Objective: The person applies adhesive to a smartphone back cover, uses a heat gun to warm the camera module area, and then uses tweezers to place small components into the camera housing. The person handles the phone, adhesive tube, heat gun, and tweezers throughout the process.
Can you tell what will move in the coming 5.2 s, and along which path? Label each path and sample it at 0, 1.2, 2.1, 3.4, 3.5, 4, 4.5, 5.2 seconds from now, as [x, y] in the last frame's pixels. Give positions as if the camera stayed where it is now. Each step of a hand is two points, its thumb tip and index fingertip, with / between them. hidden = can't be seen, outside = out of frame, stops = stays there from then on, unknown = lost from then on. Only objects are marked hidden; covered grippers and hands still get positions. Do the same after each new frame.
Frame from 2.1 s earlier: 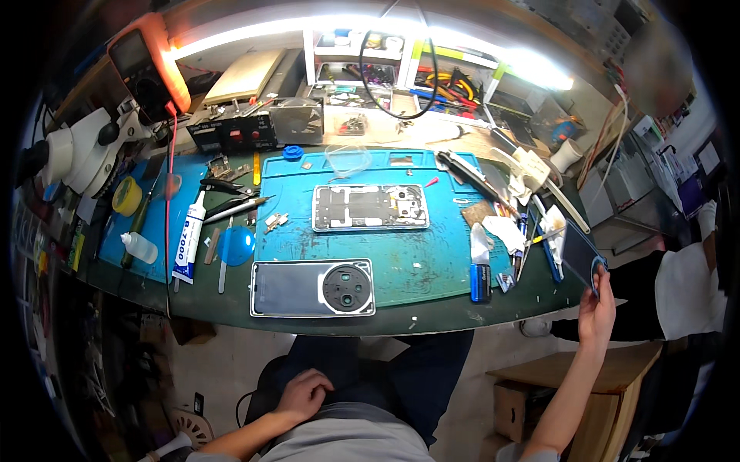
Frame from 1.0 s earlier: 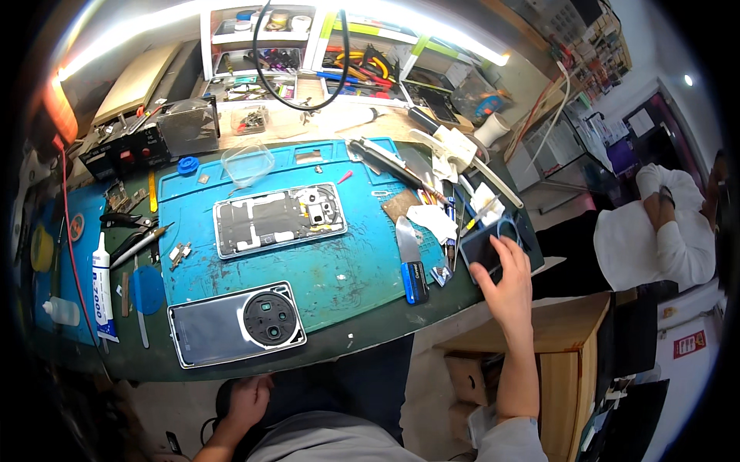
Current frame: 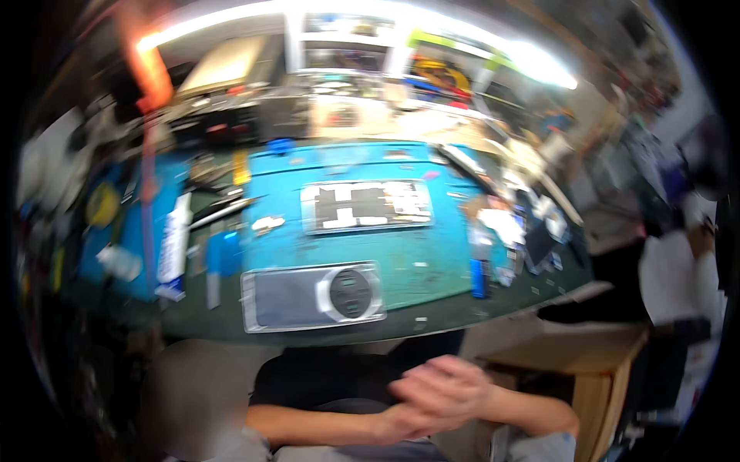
B-7000 adhesive tube: [175, 248] [339, 393] [184, 237] [177, 259] stops
beige glue dispenser gun with black cartridge: [526, 162] [526, 162] [518, 155] [553, 364] [540, 343] [544, 396] [526, 412] [563, 424]
left hand: [418, 456]/outside [316, 407]/[308, 325] [187, 245]/[155, 213] [519, 384]/[531, 351] [506, 371]/[521, 335] [512, 430]/[547, 372] [505, 444]/[552, 407] [472, 397]/[471, 389]
right hand: [430, 412]/[430, 377] [348, 422]/[344, 404] [497, 163]/[513, 139] [515, 398]/[530, 322] [494, 398]/[525, 330] [501, 379]/[530, 345] [486, 417]/[501, 373] [522, 438]/[551, 392]

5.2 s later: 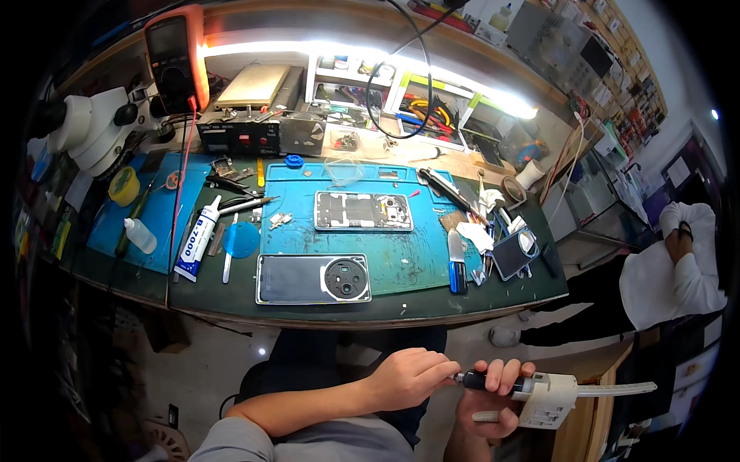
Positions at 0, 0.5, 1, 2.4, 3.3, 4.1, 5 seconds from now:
beige glue dispenser gun with black cartridge: [543, 398] [553, 387] [585, 385] [506, 380] [523, 326] [463, 260] [388, 205]
small white nozzle cap: hidden [447, 370] [430, 371] [434, 220] stops
white-edged phone back cover with round camera module: [313, 278] [313, 278] [313, 278] [313, 278] [303, 279] [289, 262] [300, 275]
left hand: [452, 381]/[451, 373] [454, 370]/[449, 375] [434, 360]/[419, 385] [493, 410]/[534, 342] [267, 312]/[262, 219] [239, 201]/[277, 191] [315, 330]/[302, 271]
right hand: [504, 414]/[526, 368] [509, 414]/[527, 364] [548, 412]/[563, 371] [472, 395]/[476, 349] [495, 356]/[502, 317] [445, 325]/[461, 287] [396, 267]/[397, 239]

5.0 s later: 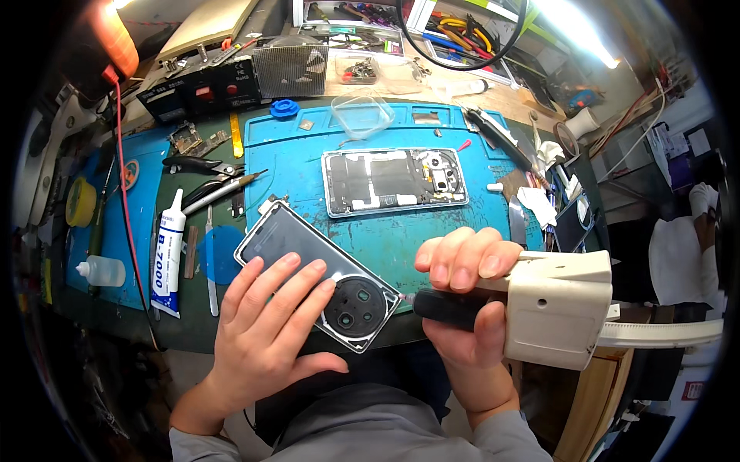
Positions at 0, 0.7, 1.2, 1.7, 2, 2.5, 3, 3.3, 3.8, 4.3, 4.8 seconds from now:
beige glue dispenser gun with black cartridge: [548, 308] [534, 273] [531, 271] [529, 271] [531, 270] [530, 271] [531, 269] [532, 268] [531, 267] [531, 265] [548, 263]
right hand: [487, 328]/[483, 266] [474, 301]/[463, 259] [470, 293]/[460, 258] [467, 288]/[458, 260] stops

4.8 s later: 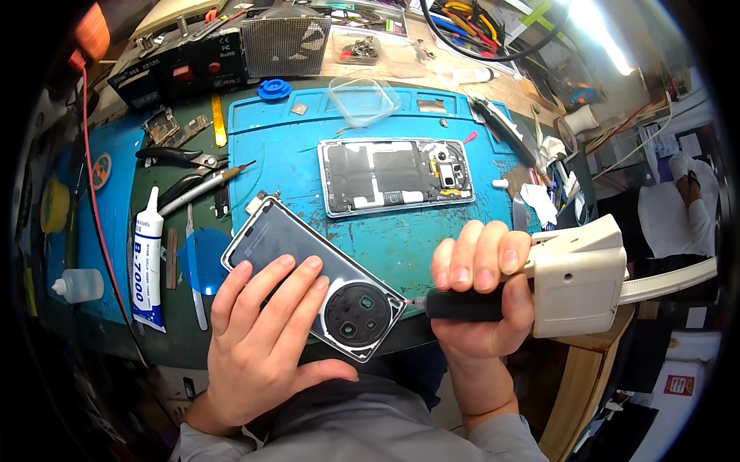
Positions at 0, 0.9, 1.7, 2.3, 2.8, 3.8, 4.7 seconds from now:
beige glue dispenser gun with black cartridge: [569, 283] [567, 280] [567, 279] [568, 278] [585, 269] [565, 296] [557, 286]
right hand: [520, 286]/[508, 270] [523, 276]/[509, 262] [521, 276]/[507, 266] [524, 273]/[509, 261] [560, 263]/[561, 237] [521, 314]/[510, 262] [500, 306]/[490, 256]

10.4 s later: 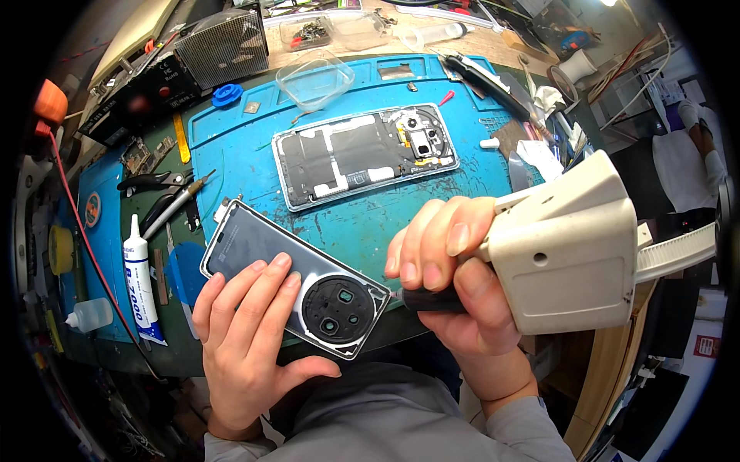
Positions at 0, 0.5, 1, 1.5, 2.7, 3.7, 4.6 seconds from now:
beige glue dispenser gun with black cartridge: [554, 253] [555, 254] [553, 253] [566, 230] [544, 258] hidden [548, 256]
right hand: [465, 276]/[450, 238] [462, 280]/[453, 242] [463, 281]/[447, 241] [500, 261]/[473, 216] [455, 292]/[433, 236] unknown

